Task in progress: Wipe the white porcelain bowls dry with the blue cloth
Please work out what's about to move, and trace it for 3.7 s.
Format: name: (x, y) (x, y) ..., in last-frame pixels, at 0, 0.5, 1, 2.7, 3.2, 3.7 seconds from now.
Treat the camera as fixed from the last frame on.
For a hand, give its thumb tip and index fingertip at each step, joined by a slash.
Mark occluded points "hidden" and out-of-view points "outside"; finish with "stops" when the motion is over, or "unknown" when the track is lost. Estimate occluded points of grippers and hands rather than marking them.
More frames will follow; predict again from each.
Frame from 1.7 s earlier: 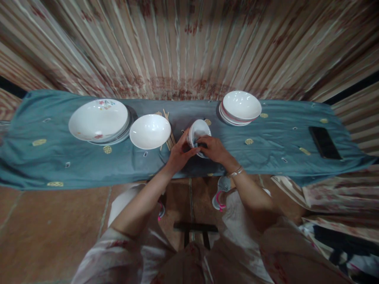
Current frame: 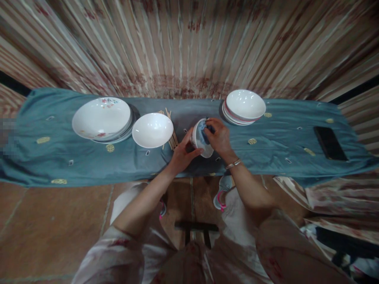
blue cloth: (203, 131) (205, 135) (207, 140) (200, 138) (200, 139) (204, 145)
right hand: (204, 128)/(202, 127) (209, 133)/(204, 132) (214, 143)/(205, 140) (200, 140)/(193, 137) (204, 140)/(196, 138) (203, 148)/(198, 146)

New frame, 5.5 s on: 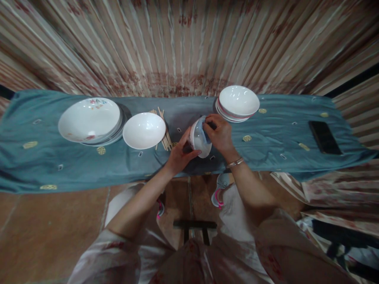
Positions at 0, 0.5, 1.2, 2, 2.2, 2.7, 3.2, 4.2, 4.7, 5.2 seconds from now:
white porcelain bowl with red flowers: (200, 137) (200, 138) (200, 135) (198, 130) (201, 133) (206, 141) (202, 145) (191, 133) (193, 130) (194, 130)
blue cloth: (204, 128) (205, 131) (203, 146) (204, 127) (210, 128) (221, 127) (215, 119) (190, 122) (196, 119) (202, 118)
left hand: (201, 153)/(191, 127) (202, 152)/(190, 127) (202, 150)/(191, 126) (207, 153)/(188, 125) (204, 148)/(190, 125) (189, 134)/(184, 121) (189, 134)/(188, 137) (182, 129)/(185, 133) (185, 128)/(185, 137) unknown
right hand: (204, 123)/(201, 125) (209, 129)/(205, 129) (204, 144)/(203, 145) (195, 138)/(197, 143) (201, 131)/(200, 134) (214, 128)/(213, 131) (217, 112)/(213, 115) (184, 135)/(180, 120) (199, 122)/(194, 110) (206, 119)/(200, 112)

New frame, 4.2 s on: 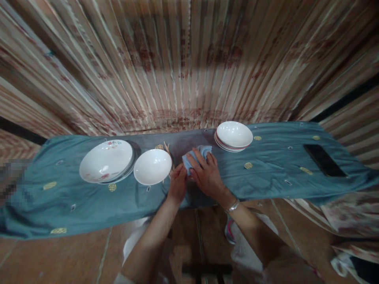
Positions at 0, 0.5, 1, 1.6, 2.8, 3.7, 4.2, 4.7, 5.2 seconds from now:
blue cloth: (195, 157) (200, 154) (206, 152) (212, 162) (206, 153) (209, 153) (211, 151) (207, 153) (206, 153)
right hand: (190, 169)/(186, 156) (203, 157)/(198, 146) (209, 153)/(203, 146) (211, 152)/(205, 148) (209, 154)/(203, 146) (211, 152)/(206, 148) (213, 151)/(208, 145) (210, 155)/(204, 146) (209, 158)/(204, 147)

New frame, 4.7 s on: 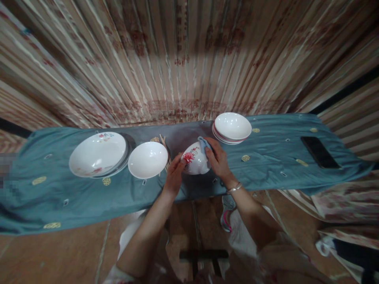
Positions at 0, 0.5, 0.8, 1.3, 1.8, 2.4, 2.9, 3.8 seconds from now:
blue cloth: (204, 145) (203, 145) (205, 146) (208, 148) (209, 149) (211, 150) (210, 150) (207, 157)
right hand: (207, 148)/(201, 139) (206, 151)/(200, 140) (208, 150)/(203, 140) (210, 150)/(206, 141) (211, 151)/(206, 142) (212, 153)/(207, 146) (211, 152)/(206, 145) (206, 155)/(203, 147)

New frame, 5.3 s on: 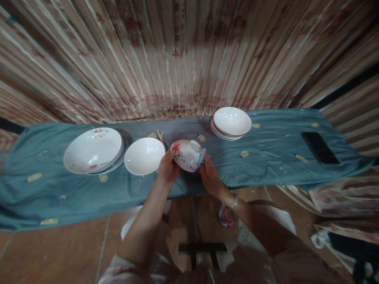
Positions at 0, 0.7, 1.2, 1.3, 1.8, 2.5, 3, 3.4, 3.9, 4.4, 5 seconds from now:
white porcelain bowl with red flowers: (187, 155) (186, 154) (186, 154) (186, 154) (187, 152) (192, 151) (194, 154) (199, 155) (200, 154) (197, 153) (192, 154)
blue cloth: (202, 158) (198, 164) (194, 165) (193, 165) (190, 163) (194, 153) (195, 146) (200, 143) (206, 140) (206, 142) (206, 147)
left hand: (176, 148)/(178, 146) (174, 148)/(177, 144) (174, 148)/(178, 145) (174, 148)/(179, 146) (170, 145)/(183, 145) (175, 145)/(189, 146) (185, 152)/(189, 150) (194, 154)/(199, 154) (193, 154)/(200, 156) (188, 150)/(195, 151) (178, 147)/(188, 143)
right hand: (200, 166)/(202, 152) (191, 179)/(197, 161) (189, 182)/(186, 165) (189, 182)/(184, 167) (187, 178)/(179, 165) (184, 168)/(177, 156) (189, 159)/(184, 146) (200, 149)/(194, 138) (208, 137)/(201, 134) (205, 140)/(198, 134) (200, 144)/(197, 138)

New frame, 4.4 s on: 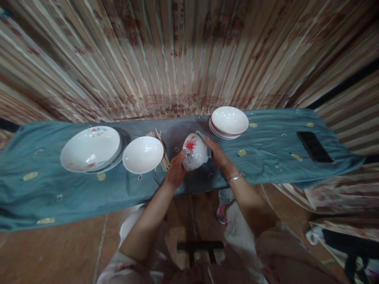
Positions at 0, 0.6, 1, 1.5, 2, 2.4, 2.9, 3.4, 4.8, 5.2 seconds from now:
white porcelain bowl with red flowers: (195, 151) (190, 153) (194, 147) (193, 147) (185, 148) (183, 149) (184, 148) (187, 147) (190, 151) (189, 150)
blue cloth: (204, 141) (204, 146) (209, 153) (208, 153) (201, 152) (197, 154) (191, 157) (193, 151) (197, 141) (199, 142)
left hand: (186, 149)/(193, 150) (176, 146)/(186, 142) (180, 146)/(189, 145) (185, 149)/(187, 150) (177, 145)/(181, 147) (174, 145)/(179, 147) (175, 145)/(180, 148) (182, 148)/(183, 152) (186, 152)/(187, 154) (185, 150)/(186, 152)
right hand: (203, 139)/(196, 134) (198, 143)/(195, 137) (203, 137)/(197, 139) (203, 137)/(196, 139) (198, 147)/(196, 139) (191, 159)/(197, 144) (184, 173)/(188, 151) (187, 165)/(186, 147) (202, 143)/(197, 135) (203, 144)/(199, 136)

